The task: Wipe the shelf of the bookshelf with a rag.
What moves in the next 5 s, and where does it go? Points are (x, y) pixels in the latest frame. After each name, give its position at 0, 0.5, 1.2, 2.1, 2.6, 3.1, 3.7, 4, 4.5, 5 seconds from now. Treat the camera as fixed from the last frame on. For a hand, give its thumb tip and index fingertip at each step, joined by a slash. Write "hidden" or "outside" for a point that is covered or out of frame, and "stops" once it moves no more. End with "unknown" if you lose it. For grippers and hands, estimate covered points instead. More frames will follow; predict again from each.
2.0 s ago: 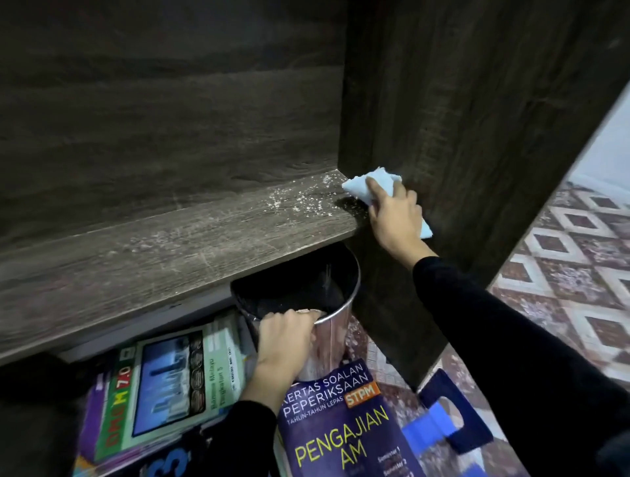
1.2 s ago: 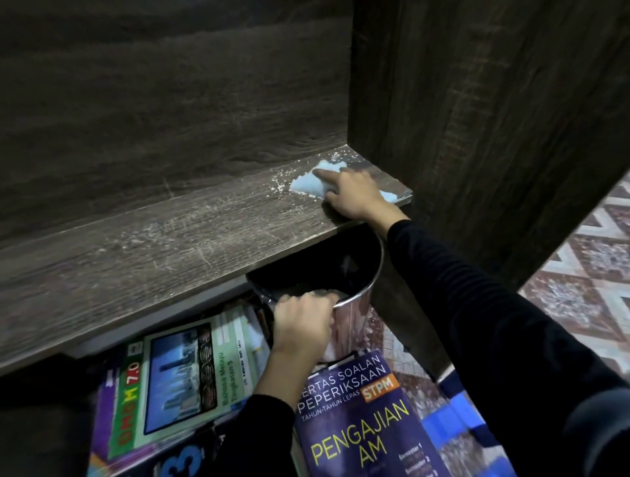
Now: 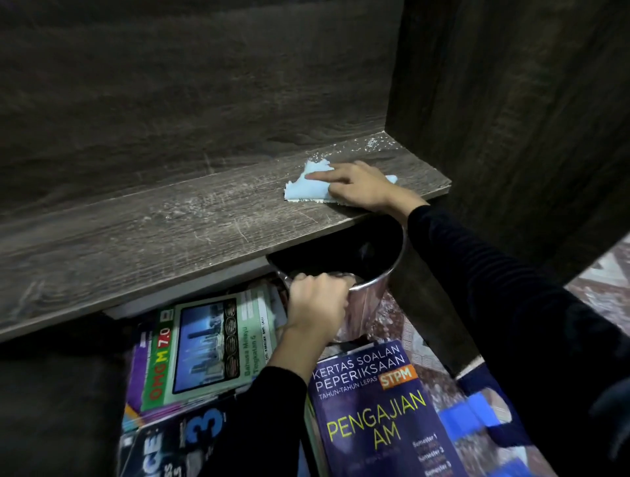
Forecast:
light blue rag: (323, 185) (355, 169) (315, 190) (334, 196) (292, 210) (366, 212) (393, 142) (376, 134) (358, 132) (367, 142)
shiny metal waste bin: (342, 270) (341, 276) (318, 280) (329, 282) (312, 283) (341, 280) (340, 268) (344, 273) (333, 275) (334, 277)
left hand: (341, 287)/(344, 283) (338, 294)/(346, 288) (317, 292)/(319, 283) (322, 297)/(332, 279) (307, 299)/(320, 282) (338, 299)/(342, 286) (347, 286)/(345, 280) (343, 291)/(347, 288) (333, 295)/(335, 292) (337, 295)/(336, 292)
right hand: (332, 184)/(306, 172) (359, 163)/(351, 141) (313, 195)/(301, 174) (341, 193)/(322, 179) (296, 216)/(272, 203) (359, 216)/(352, 187) (392, 145)/(398, 129) (367, 132)/(381, 125) (351, 120)/(350, 111) (360, 143)/(365, 136)

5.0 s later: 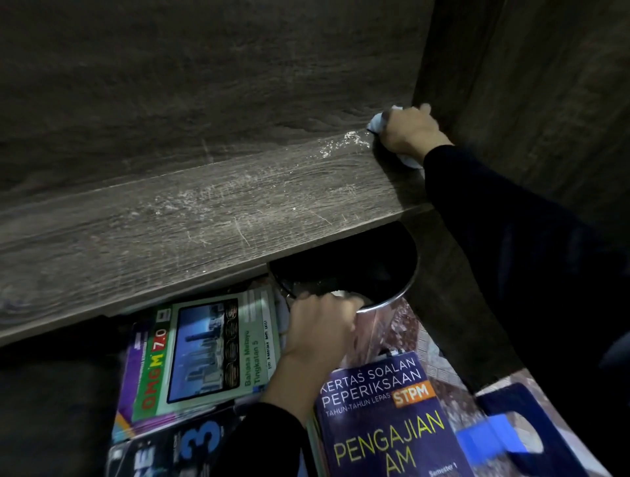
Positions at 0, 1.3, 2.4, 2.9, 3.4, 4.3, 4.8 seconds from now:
light blue rag: (389, 130) (349, 136) (293, 157) (286, 143) (255, 159) (365, 152) (299, 189)
shiny metal waste bin: (348, 287) (331, 287) (319, 291) (315, 292) (314, 293) (329, 297) (317, 301)
left hand: (351, 308)/(350, 304) (331, 309)/(334, 302) (319, 308)/(324, 293) (317, 309)/(320, 299) (316, 308)/(321, 294) (320, 314)/(329, 299) (307, 314)/(316, 300)
right hand: (381, 131)/(387, 123) (351, 133)/(346, 121) (280, 145)/(274, 139) (288, 139)/(284, 125) (261, 155)/(239, 143) (361, 133)/(349, 125) (303, 182)/(278, 164)

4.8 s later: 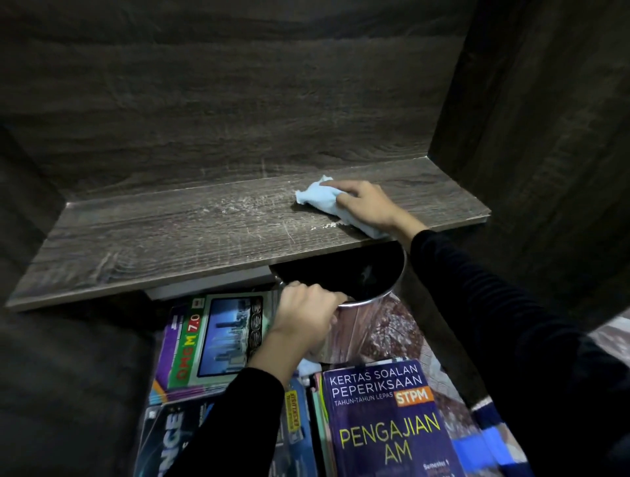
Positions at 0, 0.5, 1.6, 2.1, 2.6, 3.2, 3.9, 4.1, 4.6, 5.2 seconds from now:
light blue rag: (335, 205) (317, 236) (292, 190) (331, 242) (429, 184) (426, 187) (422, 285) (428, 292) (438, 289) (425, 288)
shiny metal waste bin: (343, 293) (334, 301) (307, 303) (317, 304) (337, 301) (373, 292) (391, 302) (389, 300) (403, 281) (395, 290)
left hand: (334, 302)/(341, 292) (322, 306)/(328, 295) (297, 308)/(304, 297) (311, 311)/(312, 296) (327, 312)/(328, 305) (363, 304)/(363, 301) (385, 312)/(387, 302) (383, 311)/(384, 300) (393, 300)/(396, 289) (387, 310)/(395, 300)
right hand: (340, 199)/(321, 184) (321, 226)/(299, 215) (293, 196)/(277, 179) (337, 241)/(302, 232) (427, 182)/(420, 159) (425, 188)/(421, 169) (415, 290)/(424, 271) (423, 310)/(416, 271) (448, 299)/(432, 274) (445, 302)/(441, 279)

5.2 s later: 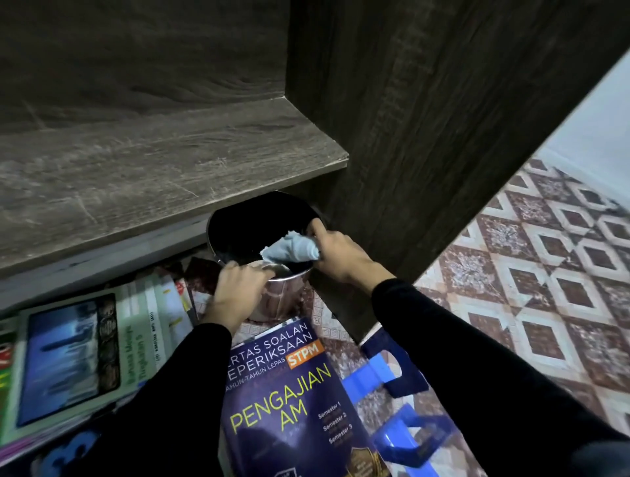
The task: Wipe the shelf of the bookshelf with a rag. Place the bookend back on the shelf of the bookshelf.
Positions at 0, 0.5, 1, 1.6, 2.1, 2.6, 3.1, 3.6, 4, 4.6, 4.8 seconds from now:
light blue rag: (291, 249) (285, 243) (285, 250) (331, 171) (299, 126) (292, 131) (302, 130) (294, 127) stops
left hand: (264, 277)/(273, 265) (299, 269)/(289, 273) (278, 236)/(268, 233) (314, 154)/(318, 146) (290, 108)/(276, 79) (276, 109)/(258, 94) (289, 124)/(295, 101) (416, 280)/(419, 265) (469, 410)/(459, 389) (447, 449)/(436, 410) (437, 445)/(433, 415)
right hand: (319, 257)/(314, 234) (308, 256)/(309, 232) (327, 285)/(301, 257) (388, 211)/(378, 178) (358, 165)/(332, 148) (333, 146)/(317, 124) (356, 197)/(345, 162) (463, 316)/(459, 287) (513, 456)/(510, 433) outside/(438, 476) outside/(434, 476)

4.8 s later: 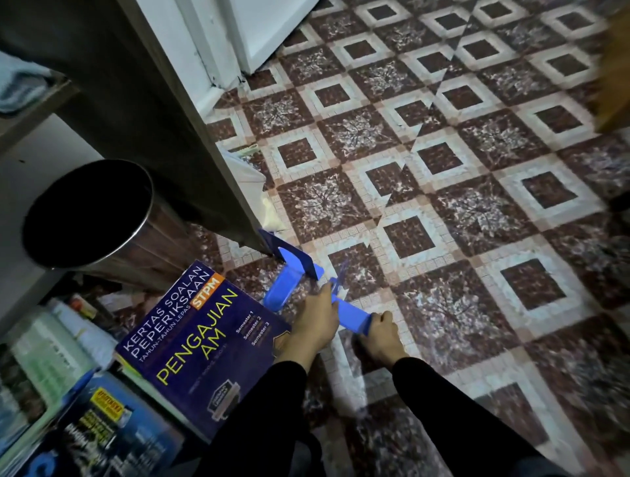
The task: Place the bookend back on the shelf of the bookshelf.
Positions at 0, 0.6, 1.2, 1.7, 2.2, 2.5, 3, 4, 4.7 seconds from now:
blue metal bookend: (343, 307) (360, 281) (271, 211) outside outside outside outside outside outside
left hand: (335, 298)/(331, 276) (339, 269)/(349, 264) (203, 198)/(212, 210) unknown
right hand: (359, 331)/(373, 319) (380, 311)/(388, 304) (333, 264)/(331, 255) (56, 265)/(45, 256) outside outside outside outside outside

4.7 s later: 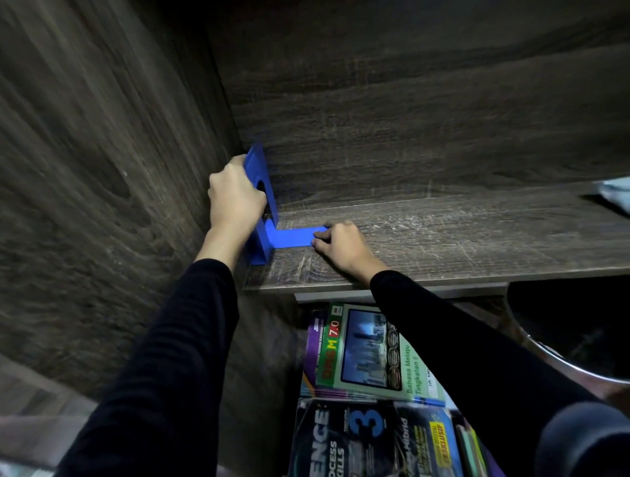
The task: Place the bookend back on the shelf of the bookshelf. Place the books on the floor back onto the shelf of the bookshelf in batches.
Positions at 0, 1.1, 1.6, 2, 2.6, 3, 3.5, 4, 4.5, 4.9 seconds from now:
stack of books with purple cover: (469, 450) (469, 450) (469, 450) (469, 450) outside outside outside outside (481, 238) (442, 258)
left hand: (248, 180)/(248, 155) (421, 231)/(415, 209) (556, 385)/(535, 365) outside/(511, 457) (517, 456)/(467, 433) (515, 455)/(462, 432) (584, 444)/(512, 416) outside/(621, 264) (451, 288)/(445, 293) (430, 279)/(397, 285)
right hand: (314, 240)/(318, 235) (478, 259)/(473, 237) (624, 397)/(615, 381) outside outside outside outside outside (625, 114)/(607, 174) (481, 230)/(495, 223)

